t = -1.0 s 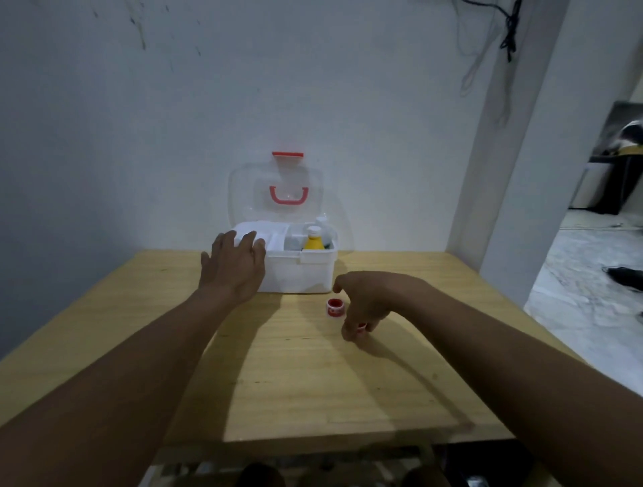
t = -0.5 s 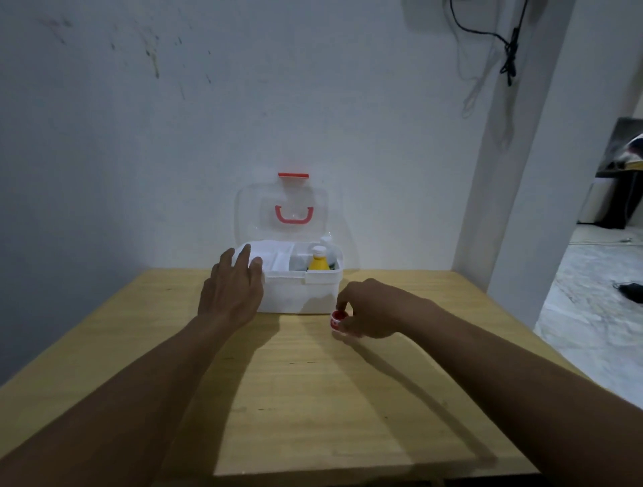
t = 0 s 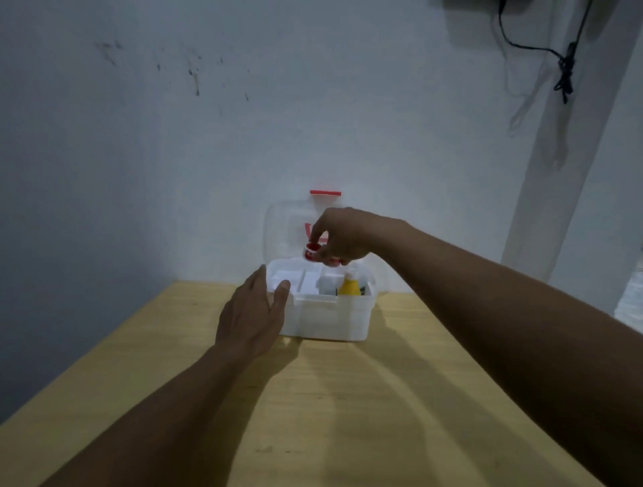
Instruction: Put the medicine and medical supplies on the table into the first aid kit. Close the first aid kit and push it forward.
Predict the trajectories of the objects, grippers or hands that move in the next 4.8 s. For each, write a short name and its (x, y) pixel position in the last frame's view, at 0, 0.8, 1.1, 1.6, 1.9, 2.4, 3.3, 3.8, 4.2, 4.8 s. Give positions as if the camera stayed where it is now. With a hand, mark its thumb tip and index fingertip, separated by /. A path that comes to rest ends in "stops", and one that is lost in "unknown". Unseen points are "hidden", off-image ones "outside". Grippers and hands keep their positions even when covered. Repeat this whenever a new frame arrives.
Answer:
small red and white tape roll: (313, 251) (277, 269) (277, 269) (277, 269) (277, 269) (277, 269) hidden hidden hidden hidden
left hand: (288, 282)/(268, 265) (285, 284)/(266, 258) (288, 254)/(276, 231) (296, 204)/(294, 184) (289, 207)/(295, 185) (288, 208)/(295, 184) (281, 251)/(286, 256) (298, 274)/(286, 263) (310, 306)/(286, 256) (299, 307)/(282, 255)
right hand: (308, 255)/(312, 248) (285, 265)/(280, 249) (319, 192)/(316, 187) (362, 203)/(364, 178) (312, 245)/(301, 240) (308, 250)/(306, 253) (342, 265)/(353, 251) (334, 287)/(347, 271) (326, 304)/(348, 260) (348, 313)/(359, 260)

